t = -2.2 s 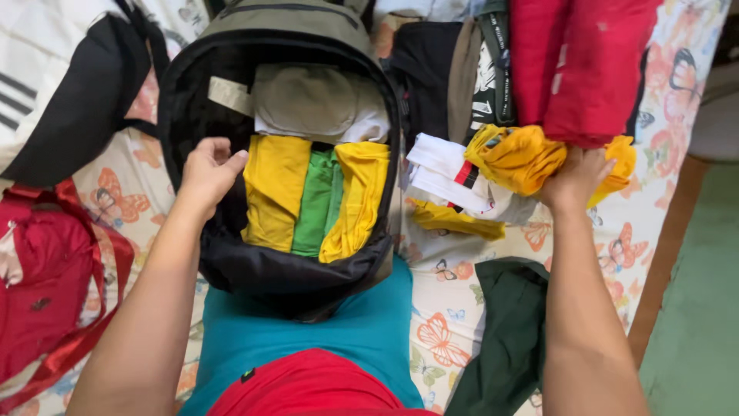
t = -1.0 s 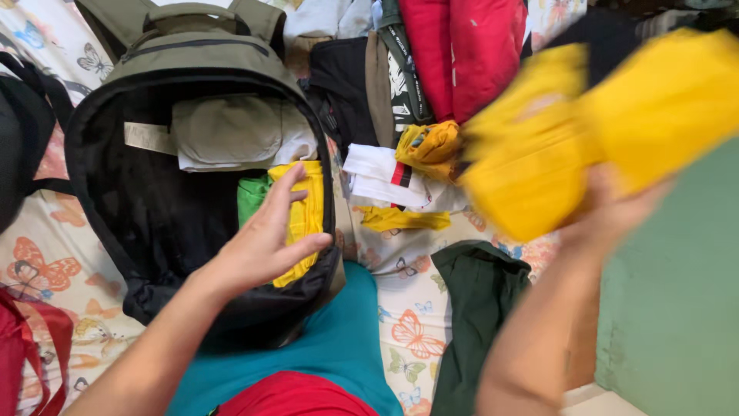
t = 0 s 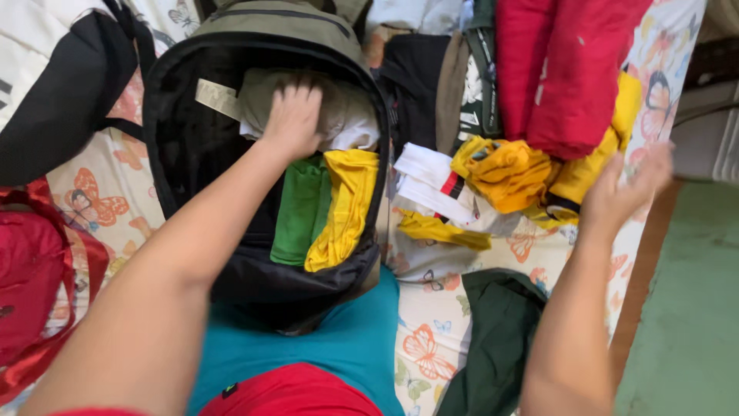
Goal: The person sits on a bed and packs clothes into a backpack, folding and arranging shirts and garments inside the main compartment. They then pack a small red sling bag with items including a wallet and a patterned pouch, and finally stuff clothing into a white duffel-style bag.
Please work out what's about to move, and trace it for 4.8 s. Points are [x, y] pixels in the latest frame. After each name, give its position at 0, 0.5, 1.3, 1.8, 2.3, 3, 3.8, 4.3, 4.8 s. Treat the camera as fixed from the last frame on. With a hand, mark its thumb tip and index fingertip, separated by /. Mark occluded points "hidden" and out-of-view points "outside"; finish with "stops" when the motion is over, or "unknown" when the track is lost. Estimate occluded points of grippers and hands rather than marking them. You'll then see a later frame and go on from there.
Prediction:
folded white garment: [314, 112] [283, 147] [663, 167] [632, 171] [622, 235] stops
rolled green shirt: [300, 211] [300, 211] [300, 211] [318, 206] [288, 173] [632, 106] [597, 118] stops
folded yellow shirt: [344, 208] [344, 208] [344, 208] [344, 208] [344, 208] [348, 209] [413, 158] [656, 111] [633, 141]
blue shirt: hidden [360, 148] [360, 148] [360, 148] [360, 148] [360, 148] [360, 148] [360, 148] [354, 210]
left hand: [317, 139]/[315, 86] [283, 154]/[276, 139] [285, 176]/[285, 170] [322, 230]/[291, 201] [314, 204]/[300, 153] [358, 219]/[336, 196] [400, 220]/[389, 163] [341, 202]/[321, 182] [365, 217]/[346, 199]
right hand: [615, 159]/[659, 140] [389, 234]/[417, 204] [633, 178]/[670, 161] [602, 168]/[672, 157] [403, 226]/[443, 169] [628, 121]/[672, 95] [408, 219]/[448, 177] [614, 151]/[700, 128] [540, 174]/[602, 154]

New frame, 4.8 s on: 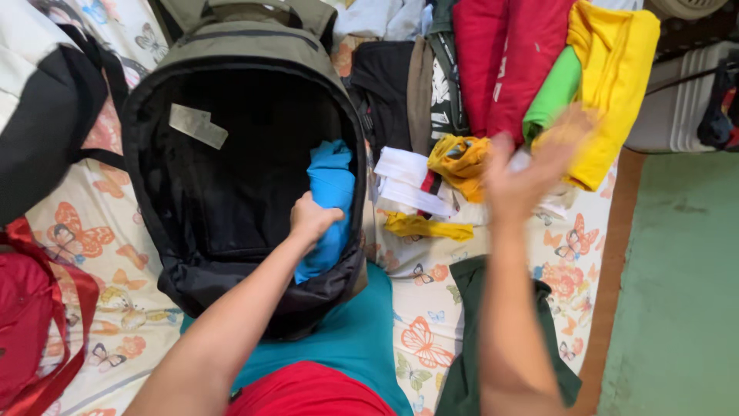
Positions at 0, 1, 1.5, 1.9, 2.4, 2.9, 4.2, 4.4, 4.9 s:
olive and black backpack: [245, 173] [245, 173] [227, 168] outside outside stops
blue shirt: [327, 208] [402, 182] stops
red sling bag: [23, 318] [23, 318] [23, 318] [23, 318] outside [55, 328] [194, 277] [145, 293] outside
left hand: [340, 213]/[319, 198] [147, 263]/[127, 262] [70, 205]/[68, 208] outside outside [76, 322]/[82, 314] [229, 286]/[228, 286] [182, 307]/[178, 308] outside
right hand: [497, 145]/[549, 117] [392, 239]/[391, 201] [329, 175]/[318, 166] [203, 96]/[197, 81] [122, 263]/[118, 238] [120, 329]/[88, 286] [233, 247]/[227, 228] [209, 264]/[202, 241] [135, 308]/[124, 300]

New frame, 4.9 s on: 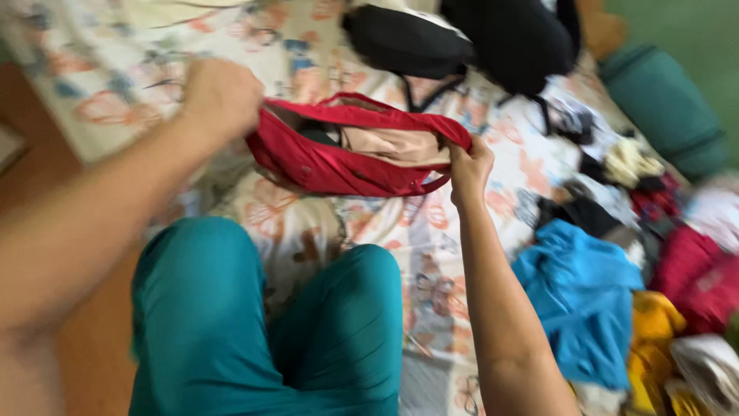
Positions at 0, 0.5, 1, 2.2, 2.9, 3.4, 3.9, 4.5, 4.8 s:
red sling bag: [358, 148] [317, 199] [306, 187] [329, 184] [327, 171] [319, 164] [327, 145] [328, 160] [328, 160]
white Adidas backpack: [404, 35] [404, 35] [404, 35] [404, 35] [404, 35] [404, 35] [404, 35] outside [457, 6]
pink pouch: [387, 144] [387, 144] [387, 144] [258, 89] [286, 64] stops
dark zip wallet: [320, 134] [320, 134] [320, 134] [320, 134] [307, 120] [211, 90] [250, 46] stops
left hand: [245, 108]/[240, 108] [273, 207]/[267, 201] [242, 205]/[256, 162] [258, 87]/[255, 83] [294, 120]/[286, 113] [200, 86]/[187, 87] [302, 110]/[280, 75] [322, 112]/[312, 85] [335, 99]/[329, 81]
right hand: [452, 146]/[451, 140] [391, 182]/[400, 167] [349, 208]/[348, 190] [333, 220]/[329, 209] [345, 196]/[342, 190] [342, 191]/[340, 185] [354, 179]/[351, 172] [466, 56]/[483, 14] [459, 97]/[458, 97]

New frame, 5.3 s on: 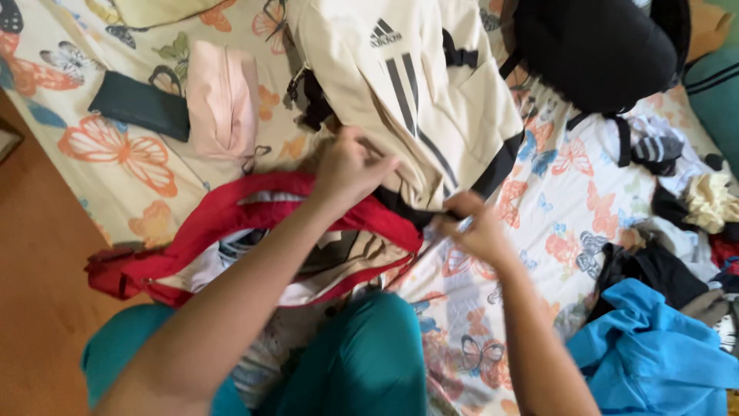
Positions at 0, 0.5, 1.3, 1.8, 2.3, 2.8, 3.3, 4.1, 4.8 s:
red sling bag: [289, 240] [289, 240] [289, 240] [289, 240] [289, 240] [289, 240] [285, 245] [286, 256] [314, 270]
white Adidas backpack: [410, 98] [424, 103] [417, 104] [424, 105] [419, 110] [423, 136] [419, 164] [419, 164] [417, 153]
dark zip wallet: [141, 105] [141, 105] [141, 105] [199, 67] [445, 91] [430, 122] [430, 122] [430, 122] hidden
green and red wipes packet: hidden hidden hidden hidden hidden hidden hidden [305, 287] [408, 162]
left hand: [393, 156]/[373, 145] [382, 159]/[379, 176] [221, 112]/[207, 81] [184, 80]/[160, 71] [450, 104]/[446, 102] [315, 143]/[310, 152] [252, 286]/[269, 220] [286, 288]/[283, 282] [401, 145]/[408, 141]
right hand: [448, 214]/[446, 205] [495, 131]/[497, 133] [509, 91]/[500, 76] [495, 87]/[495, 72] [478, 101]/[475, 82] [462, 129]/[475, 106] [324, 277]/[319, 265] [359, 266]/[356, 253] [458, 163]/[441, 130]

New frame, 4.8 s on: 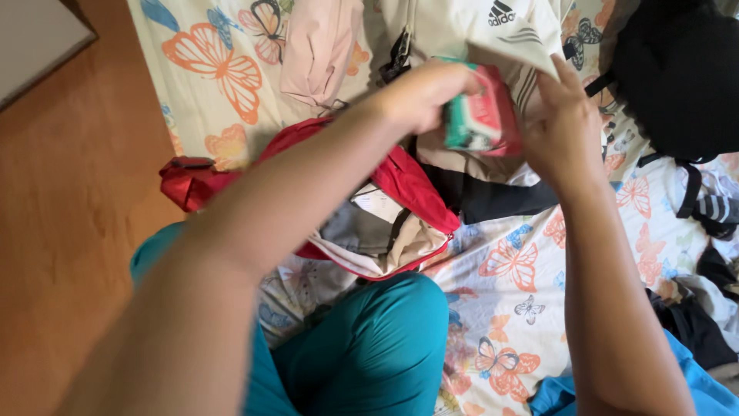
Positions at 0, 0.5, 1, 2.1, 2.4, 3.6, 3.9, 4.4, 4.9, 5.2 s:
red sling bag: [352, 202] [352, 202] [348, 187] [352, 186] [346, 180] [332, 200] [363, 194] [363, 194] [348, 188] [343, 185]
white Adidas backpack: [497, 98] [500, 109] [497, 92] [497, 92] [497, 92] [497, 92] [528, 69] [510, 66] [505, 97] [505, 97]
green and red wipes packet: [479, 107] [491, 76] [481, 78] stops
small metal keys: hidden hidden hidden hidden [349, 151] [316, 109] [446, 41] hidden hidden hidden
left hand: [480, 86]/[487, 83] [470, 84]/[460, 80] [315, 205]/[319, 203] [334, 187]/[335, 143] [344, 197]/[344, 175] [326, 137]/[317, 120] [452, 62]/[446, 58] [528, 44]/[537, 37] [350, 181]/[363, 165] [328, 162]/[337, 145]
right hand: [544, 118]/[535, 75] [509, 128]/[511, 89] [390, 174]/[391, 151] [368, 175]/[372, 163] [386, 169]/[384, 160] [391, 184]/[379, 165] [530, 60]/[544, 33] [571, 57]/[574, 43] [397, 152]/[391, 150] [375, 160]/[366, 150]

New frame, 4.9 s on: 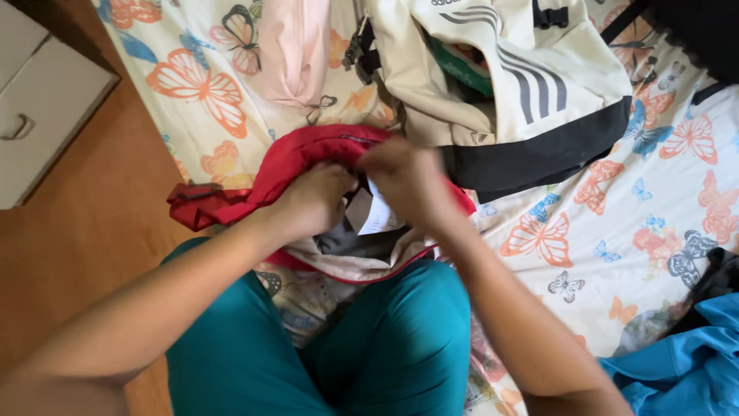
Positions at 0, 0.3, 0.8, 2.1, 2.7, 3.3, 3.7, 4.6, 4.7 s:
red sling bag: [352, 202] [352, 197] [354, 207] [348, 189] [343, 196] [346, 192] [332, 197] [330, 192] [320, 195]
coiled white cable: hidden hidden hidden hidden [324, 169] [330, 165] [319, 180] [305, 172] [304, 175]
left hand: [346, 198]/[357, 180] [327, 180]/[335, 162] [354, 190]/[344, 170] [326, 197]/[332, 191] [309, 188]/[311, 150] [314, 193]/[309, 152] [287, 173]/[293, 156] [284, 175]/[287, 155] [285, 200]/[302, 159]
right hand: [385, 164]/[379, 163] [374, 170]/[364, 162] [362, 190]/[360, 175] [376, 166]/[367, 155] [361, 195]/[357, 188] [350, 178]/[347, 155] [358, 214]/[347, 208] [367, 214]/[355, 203] [376, 203]/[372, 188]

